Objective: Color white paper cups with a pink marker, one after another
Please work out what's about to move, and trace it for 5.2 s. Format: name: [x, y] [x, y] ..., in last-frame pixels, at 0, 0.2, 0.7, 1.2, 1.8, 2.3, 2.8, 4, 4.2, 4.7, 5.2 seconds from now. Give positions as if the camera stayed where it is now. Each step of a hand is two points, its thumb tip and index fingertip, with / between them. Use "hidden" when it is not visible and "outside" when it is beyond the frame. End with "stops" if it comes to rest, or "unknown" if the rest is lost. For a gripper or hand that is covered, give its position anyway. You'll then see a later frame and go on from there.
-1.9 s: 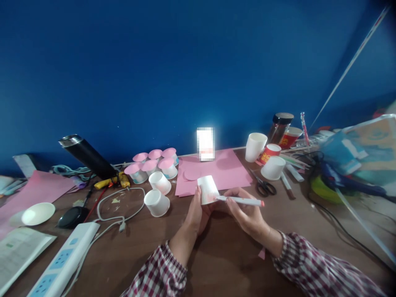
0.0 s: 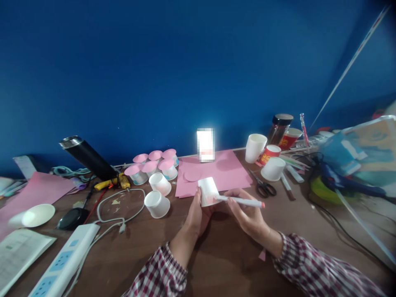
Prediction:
right hand: [228, 198]/[225, 198] [228, 197]/[224, 197] [227, 199]/[223, 199] [227, 198]/[223, 198] [227, 198]/[224, 197] [227, 201]/[223, 202] [226, 200]/[223, 201] [227, 202]/[223, 205] [227, 202]/[223, 204] [226, 203]/[223, 207] [227, 200]/[224, 202]

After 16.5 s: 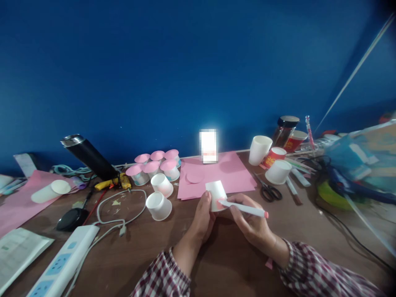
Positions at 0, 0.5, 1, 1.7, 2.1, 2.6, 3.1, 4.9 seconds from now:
pink marker with white barrel: [243, 208] [245, 209] [245, 207] [243, 206] [247, 200] [245, 201] stops
right hand: [232, 205]/[228, 204] [232, 206]/[229, 208] [232, 205]/[230, 209] [231, 205]/[231, 210] [236, 196]/[234, 200] [234, 197]/[233, 204] [234, 196]/[233, 202] [232, 199]/[232, 205]

